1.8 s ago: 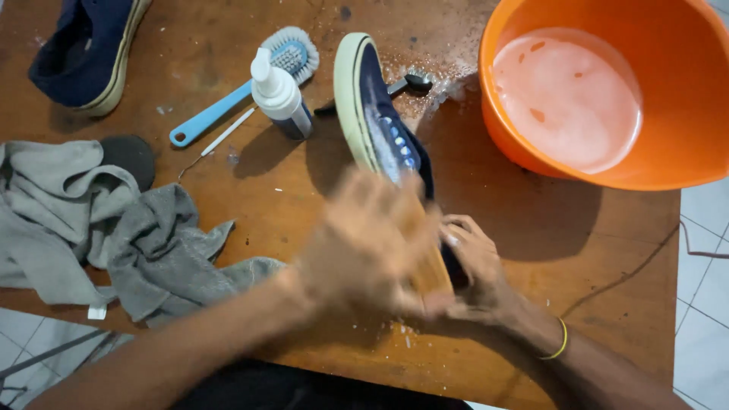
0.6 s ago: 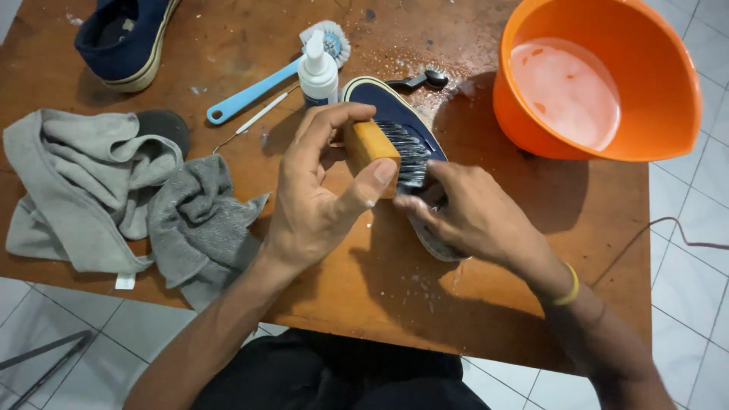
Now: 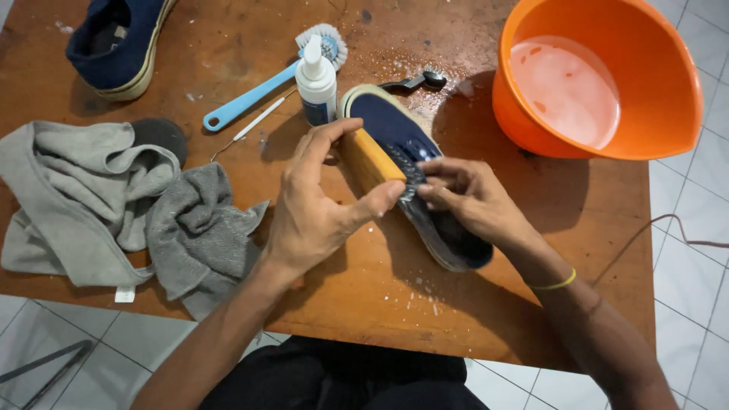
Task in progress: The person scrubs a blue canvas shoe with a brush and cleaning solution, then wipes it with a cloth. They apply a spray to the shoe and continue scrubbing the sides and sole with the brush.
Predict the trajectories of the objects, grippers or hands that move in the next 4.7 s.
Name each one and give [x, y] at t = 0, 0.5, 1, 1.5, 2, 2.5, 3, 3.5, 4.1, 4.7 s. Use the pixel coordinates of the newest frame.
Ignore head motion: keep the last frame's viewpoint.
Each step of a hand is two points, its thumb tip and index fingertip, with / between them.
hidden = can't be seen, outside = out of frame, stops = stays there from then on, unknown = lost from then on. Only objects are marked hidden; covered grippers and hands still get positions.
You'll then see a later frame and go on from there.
wooden shoe brush: [376, 163] [405, 202] [424, 208] [405, 181] [362, 132] [375, 152] [393, 167] [384, 166] [422, 236] [416, 188]
left hand: [394, 188]/[361, 127] [437, 245]/[411, 181] [443, 260]/[434, 185] [437, 218]/[405, 164] [408, 163]/[361, 106] [410, 183]/[380, 129] [408, 208]/[402, 146] [414, 192]/[379, 144] [439, 289]/[437, 222] [438, 232]/[419, 169]
right hand: [418, 191]/[413, 173] [446, 190]/[418, 182] [459, 168]/[421, 184] [457, 169]/[422, 190] [430, 205]/[411, 184] [425, 222]/[409, 177] [425, 222]/[409, 177] [440, 204]/[415, 176] [445, 203]/[414, 178] [446, 213]/[422, 190]

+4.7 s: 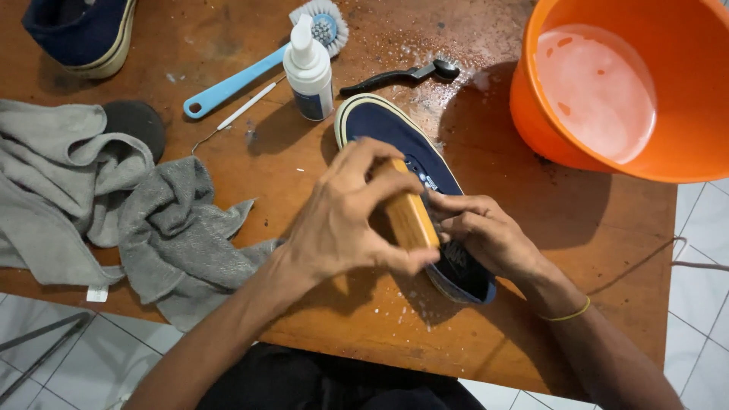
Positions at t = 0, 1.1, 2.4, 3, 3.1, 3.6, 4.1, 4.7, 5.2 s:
wooden shoe brush: [410, 208] [365, 156] [381, 144] [376, 150] [367, 177] [360, 160] [399, 203] [412, 244] [416, 275]
left hand: [431, 261]/[415, 186] [410, 194]/[366, 132] [419, 180]/[390, 112] [412, 185]/[385, 122] [389, 227]/[383, 158] [387, 203]/[365, 143] [426, 243]/[404, 178] [436, 299]/[419, 228] [433, 339]/[431, 257]
right hand: [445, 227]/[420, 199] [449, 222]/[412, 188] [418, 248]/[404, 206] [416, 247]/[404, 204] [416, 247]/[402, 203] [420, 235]/[404, 186] [445, 216]/[411, 185] [454, 205]/[413, 193] [446, 201]/[417, 187]

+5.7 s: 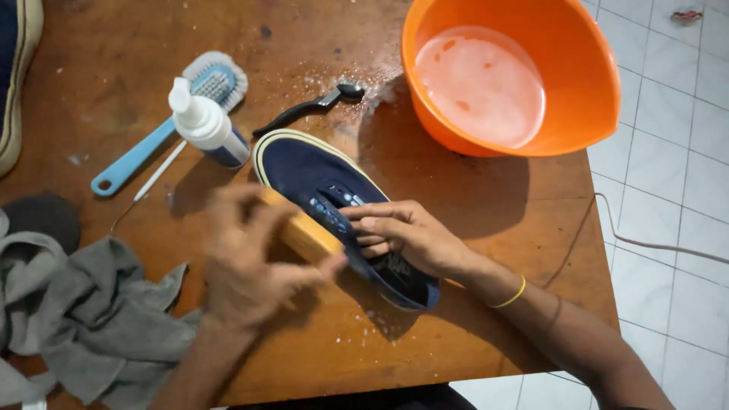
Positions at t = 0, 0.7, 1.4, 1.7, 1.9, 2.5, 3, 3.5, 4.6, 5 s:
navy blue canvas shoe: [344, 219] [345, 221] [345, 220] [344, 222] [349, 226] [406, 281] [446, 313] [476, 330] [539, 336] [496, 302]
wooden shoe brush: [302, 228] [303, 233] [273, 226] [356, 307] [319, 278] [378, 308] [432, 342] [496, 381] [556, 360] [540, 345]
left hand: [340, 257]/[292, 214] [346, 271]/[296, 216] [316, 247]/[261, 208] [382, 359]/[360, 293] [360, 319]/[322, 261] [408, 372]/[386, 286] [461, 396]/[437, 311] outside/[505, 350] outside/[592, 339] [566, 389]/[566, 311]
right hand: [362, 226]/[335, 217] [358, 231]/[336, 216] [359, 253]/[337, 209] [360, 244]/[340, 207] [368, 248]/[353, 209] [418, 300]/[407, 249] [457, 330]/[441, 278] [489, 352]/[472, 296] [548, 358]/[527, 304] [512, 326]/[491, 275]

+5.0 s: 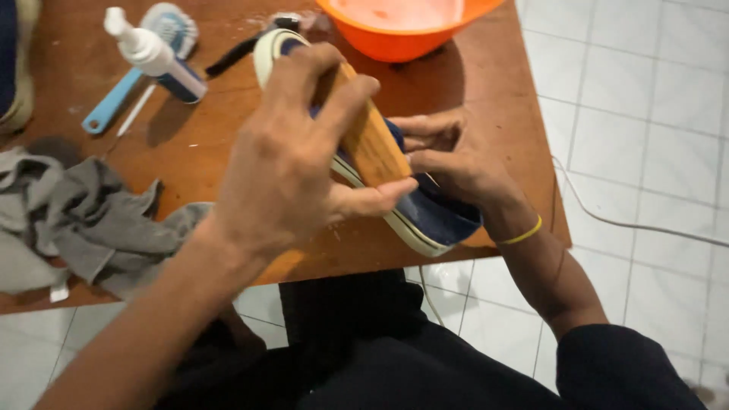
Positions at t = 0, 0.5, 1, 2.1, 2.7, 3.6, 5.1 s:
navy blue canvas shoe: [385, 148] [393, 163] [349, 218] [254, 355] [248, 394] [248, 395] [344, 148]
wooden shoe brush: [367, 131] [345, 142] [334, 291] outside outside outside [306, 146]
left hand: [413, 184]/[367, 85] [388, 197]/[345, 94] [379, 343]/[337, 246] outside/[211, 396] outside/[156, 394] outside [329, 176]/[294, 120]
right hand: [399, 167]/[379, 126] [408, 179]/[390, 141] [383, 250]/[365, 216] [272, 379]/[262, 349] [254, 402]/[254, 370] [258, 401]/[242, 380] [358, 164]/[344, 140]

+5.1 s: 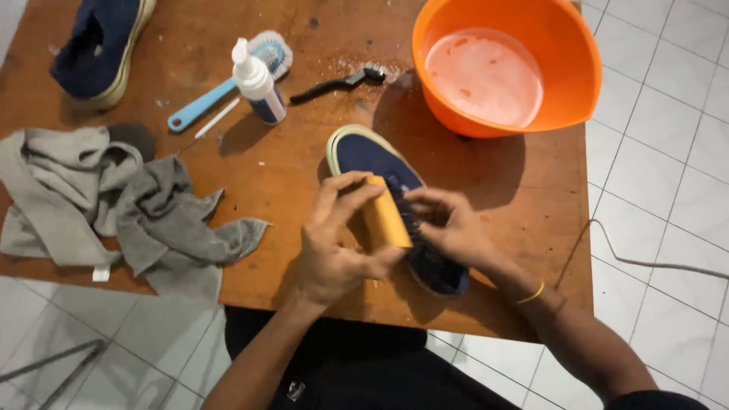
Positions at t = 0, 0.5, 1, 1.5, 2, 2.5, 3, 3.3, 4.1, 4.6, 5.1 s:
navy blue canvas shoe: [401, 207] [392, 204] [409, 196] [394, 199] [384, 192] [379, 195] [383, 188] [383, 188] [387, 191] [385, 192] [381, 192]
wooden shoe brush: [386, 215] [508, 76] [499, 73] [473, 41] [382, 236] [379, 251] [370, 205] [362, 188] [352, 175] [326, 171] [357, 212]
left hand: [401, 248]/[380, 189] [541, 84]/[518, 46] [515, 86]/[488, 58] [504, 64]/[484, 13] [406, 285]/[390, 213] [397, 297]/[395, 228] [395, 239]/[379, 182] [390, 213]/[367, 162] [384, 200]/[353, 149] [368, 200]/[318, 148] [386, 237]/[349, 190]
right hand: [411, 225]/[403, 200] [387, 222]/[376, 198] [403, 215]/[388, 202] [398, 219]/[385, 201] [404, 213]/[383, 184] [411, 208]/[387, 187] [417, 195]/[388, 185] [412, 188]/[383, 181] [416, 195]/[391, 185] [414, 195]/[389, 184] [396, 220]/[384, 182]

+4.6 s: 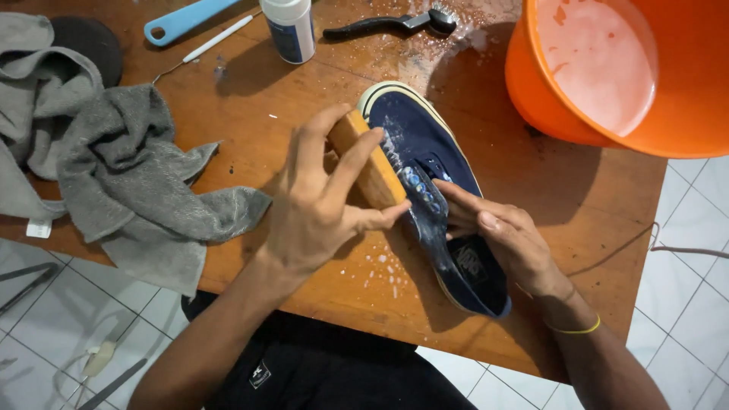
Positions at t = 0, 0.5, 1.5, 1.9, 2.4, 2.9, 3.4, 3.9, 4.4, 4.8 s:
navy blue canvas shoe: [435, 198] [431, 198] [459, 188] [441, 191] [435, 190] [439, 190] [442, 193] [431, 187] [433, 190] [471, 195]
wooden shoe brush: [370, 162] [398, 222] [457, 266] [387, 145] [449, 266] [430, 216] [383, 124] [439, 305] [432, 308] [403, 159]
left hand: [415, 209]/[369, 130] [430, 261]/[392, 190] [485, 310]/[472, 246] [423, 193]/[397, 119] [478, 316]/[469, 246] [464, 265]/[454, 187] [424, 166]/[394, 99] [460, 345]/[455, 294] [460, 351]/[445, 292] [456, 210]/[420, 133]
right hand: [480, 216]/[438, 185] [444, 238]/[436, 185] [474, 222]/[470, 178] [460, 218]/[444, 191] [467, 220]/[447, 191] [464, 220]/[442, 193] [462, 219]/[443, 192] [453, 228]/[449, 187] [444, 235]/[460, 185] [485, 229]/[481, 151]

